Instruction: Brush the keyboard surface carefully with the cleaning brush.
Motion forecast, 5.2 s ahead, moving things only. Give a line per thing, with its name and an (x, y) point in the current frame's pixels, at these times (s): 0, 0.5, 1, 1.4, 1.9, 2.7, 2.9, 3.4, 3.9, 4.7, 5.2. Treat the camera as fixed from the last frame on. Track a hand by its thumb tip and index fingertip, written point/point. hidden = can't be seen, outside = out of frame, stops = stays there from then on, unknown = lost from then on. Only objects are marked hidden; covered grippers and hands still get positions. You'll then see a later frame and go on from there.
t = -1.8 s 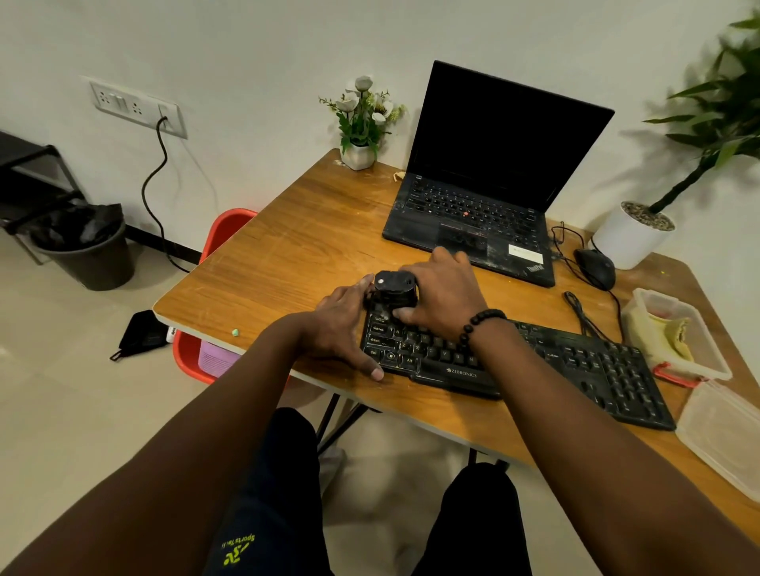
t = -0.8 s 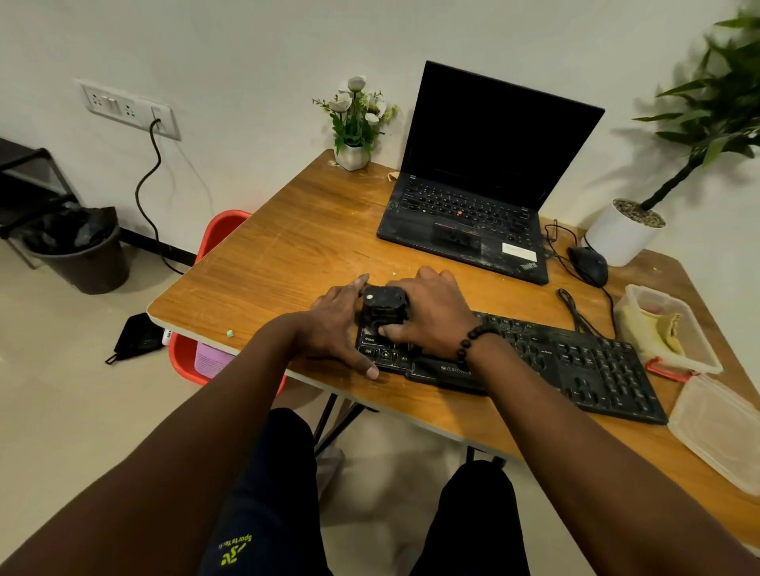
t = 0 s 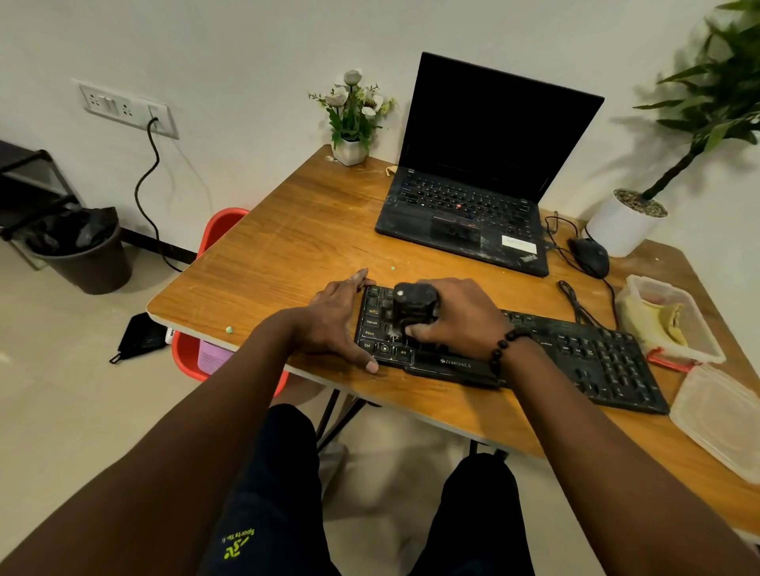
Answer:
black cleaning brush: (414, 305) (435, 295) (439, 289) (452, 305) (451, 309) (422, 310) (410, 315) (397, 296) (397, 294) (388, 302) (380, 305)
right hand: (401, 325)/(404, 298) (420, 320)/(421, 290) (428, 313)/(430, 285) (440, 325)/(444, 300) (440, 328)/(447, 307) (409, 327)/(416, 298) (398, 333)/(404, 306) (384, 323)/(390, 294) (382, 312)/(386, 281) (381, 322)/(385, 297) (368, 327)/(373, 301)

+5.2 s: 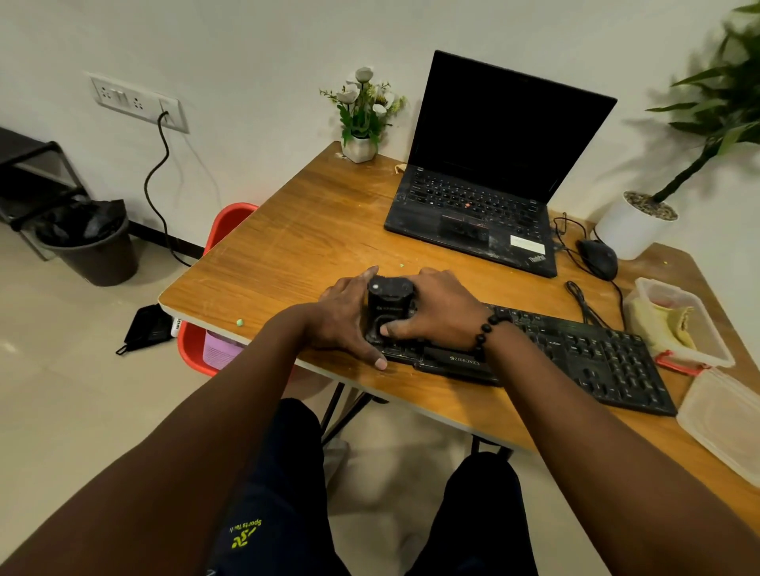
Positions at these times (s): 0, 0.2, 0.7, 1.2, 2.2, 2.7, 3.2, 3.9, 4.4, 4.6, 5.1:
black cleaning brush: (389, 302) (398, 292) (418, 301) (428, 302) (479, 345) (462, 336) (469, 340) (556, 392) (511, 384) (590, 386) (572, 395)
left hand: (388, 369)/(379, 273) (383, 371)/(378, 271) (384, 366)/(377, 263) (384, 367)/(377, 264) (387, 368)/(378, 265) (388, 368)/(379, 266) (389, 368)/(388, 267) (432, 383)/(437, 282) (429, 384)/(437, 282) (431, 386)/(436, 285) (436, 386)/(437, 282)
right hand: (378, 323)/(383, 297) (386, 312)/(393, 286) (403, 322)/(411, 291) (411, 323)/(423, 295) (460, 358)/(475, 327) (441, 351)/(452, 315) (449, 360)/(459, 328) (527, 388)/(549, 382) (486, 381)/(506, 373) (560, 373)/(586, 374) (540, 386)/(567, 382)

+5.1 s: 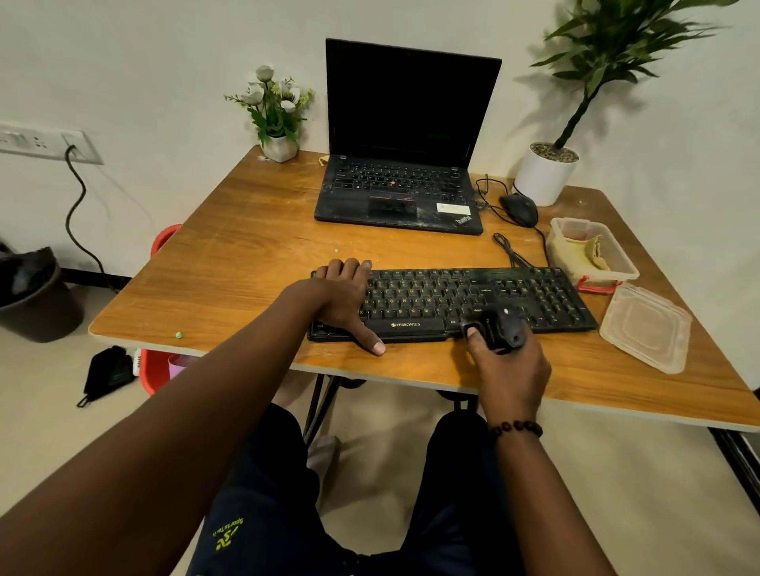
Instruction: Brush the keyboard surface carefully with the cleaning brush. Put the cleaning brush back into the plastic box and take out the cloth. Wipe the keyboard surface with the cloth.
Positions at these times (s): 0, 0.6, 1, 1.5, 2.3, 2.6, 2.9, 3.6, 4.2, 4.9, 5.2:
black cleaning brush: (495, 329) (511, 340) (555, 353) (589, 358) (584, 345) stops
yellow cloth: (584, 254) (584, 254) (584, 254) (584, 254) (584, 254) (584, 254) (570, 246) (645, 217) (618, 244) (498, 279) (488, 261)
black external keyboard: (451, 303) (451, 303) (451, 303) (450, 306) (444, 292) (441, 292) (437, 295) (437, 294) (403, 290) (398, 291) (396, 290)
left hand: (381, 352)/(368, 258) (445, 353)/(448, 300) (485, 369)/(494, 356) (512, 361)/(517, 342) (510, 314)/(504, 311) (525, 275)/(519, 267) (519, 263)/(513, 253) (518, 306)/(486, 251) (452, 335)/(457, 251) (463, 328)/(453, 258) (454, 329)/(451, 257)
right hand: (469, 328)/(492, 320) (495, 334)/(509, 337) (546, 346)/(588, 338) (583, 346)/(586, 352) (619, 262)/(618, 249) (589, 250)/(578, 233) (579, 267)/(569, 237) (654, 203)/(654, 201) (605, 244)/(630, 215) (474, 292)/(500, 269) (476, 263)/(494, 252)

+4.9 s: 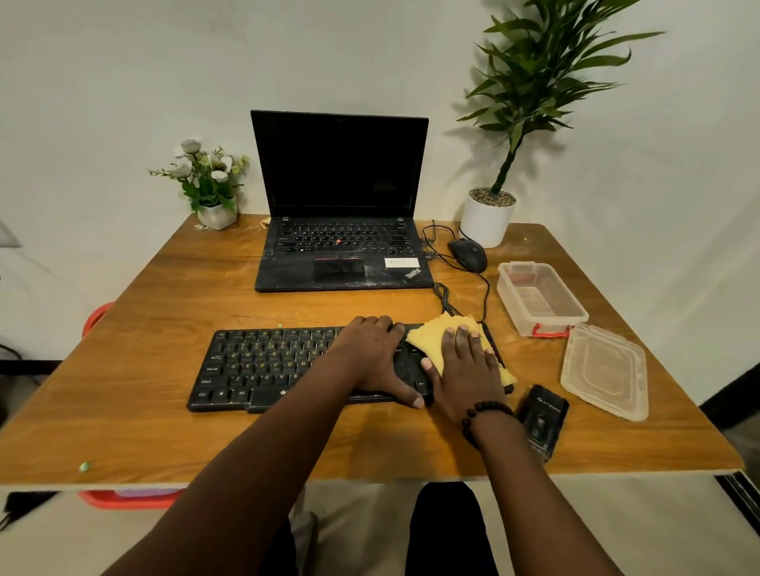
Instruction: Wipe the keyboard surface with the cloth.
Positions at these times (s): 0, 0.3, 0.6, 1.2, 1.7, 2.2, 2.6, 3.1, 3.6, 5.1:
yellow cloth: (451, 341) (440, 319) (451, 347) (437, 357) (536, 322) (437, 367) (443, 367) (504, 315) (448, 327) (398, 351)
black external keyboard: (349, 365) (347, 364) (348, 366) (347, 364) (346, 365) (349, 364) (349, 365) (352, 365) (350, 366) (366, 362)
left hand: (421, 401)/(404, 320) (412, 403)/(401, 319) (416, 402)/(402, 318) (414, 398)/(403, 318) (415, 402)/(401, 318) (410, 395)/(401, 317) (414, 401)/(400, 318) (402, 410)/(388, 315) (401, 412)/(382, 324) (361, 406)/(352, 320)
right hand: (428, 357)/(452, 326) (427, 324)/(445, 306) (427, 366)/(451, 334) (413, 372)/(442, 341) (507, 331)/(534, 317) (407, 383)/(414, 356) (425, 382)/(433, 350) (520, 296)/(501, 297) (422, 330)/(429, 321) (364, 364)/(374, 333)

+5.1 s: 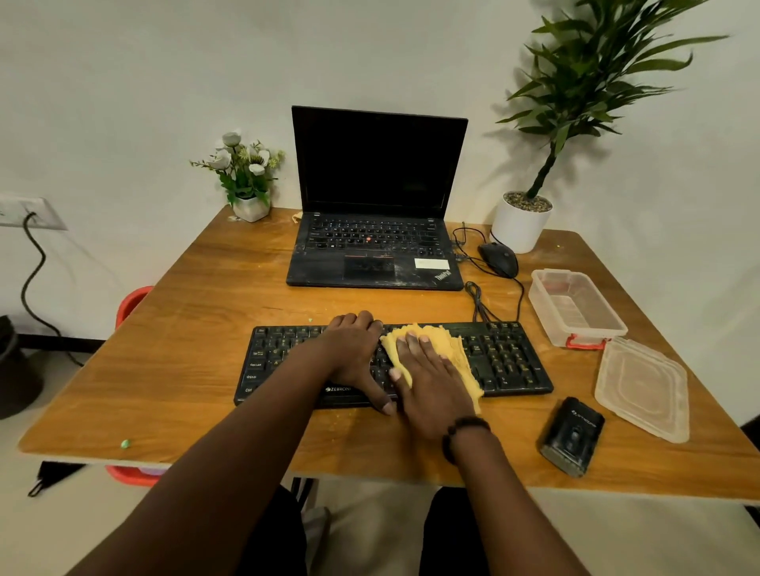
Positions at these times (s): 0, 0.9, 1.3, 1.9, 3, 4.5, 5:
yellow cloth: (432, 354) (478, 325) (401, 370) (407, 370) (382, 345) (347, 349) (386, 335)
black external keyboard: (394, 362) (408, 365) (408, 364) (407, 363) (412, 361) stops
left hand: (390, 406)/(382, 320) (391, 417)/(388, 321) (368, 414)/(362, 323) (374, 415)/(365, 322) (345, 420)/(337, 323) (288, 425)/(289, 323) (296, 426)/(279, 321)
right hand: (395, 364)/(405, 333) (499, 309)/(494, 302) (375, 403)/(369, 360) (394, 398)/(390, 356) (349, 371)/(346, 333) (328, 374)/(327, 338) (367, 350)/(383, 327)

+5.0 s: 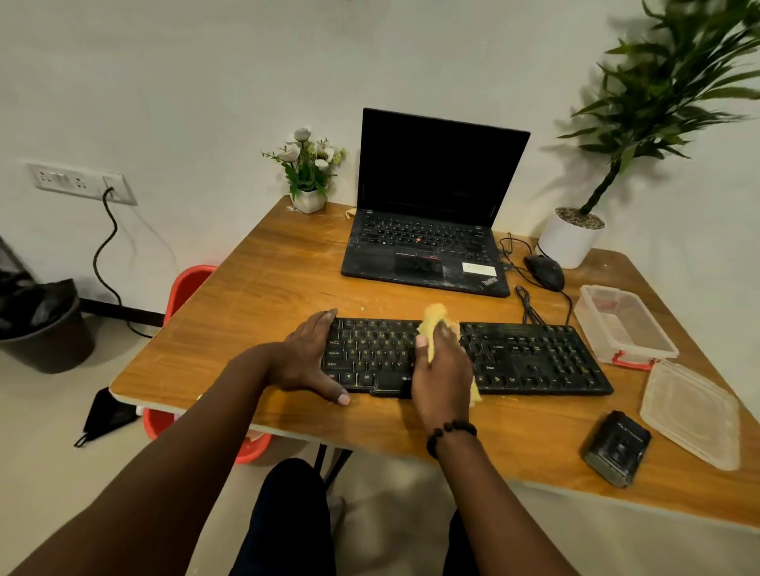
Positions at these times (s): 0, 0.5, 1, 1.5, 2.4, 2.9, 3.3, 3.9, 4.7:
yellow cloth: (441, 329) (382, 365) (417, 339) (360, 350) (359, 338) (375, 364) (407, 368) (465, 385) (491, 403)
left hand: (350, 402)/(337, 306) (352, 400)/(337, 306) (337, 407)/(331, 308) (339, 400)/(331, 309) (338, 391)/(322, 297) (340, 393)/(331, 305) (347, 392)/(339, 307) (353, 395)/(342, 308) (362, 374)/(341, 310)
right hand: (423, 340)/(438, 321) (357, 400)/(360, 358) (414, 350)/(423, 334) (341, 378)/(349, 339) (311, 363)/(307, 349) (355, 405)/(337, 368) (373, 396)/(379, 355) (423, 403)/(434, 389) (529, 374)/(510, 372)

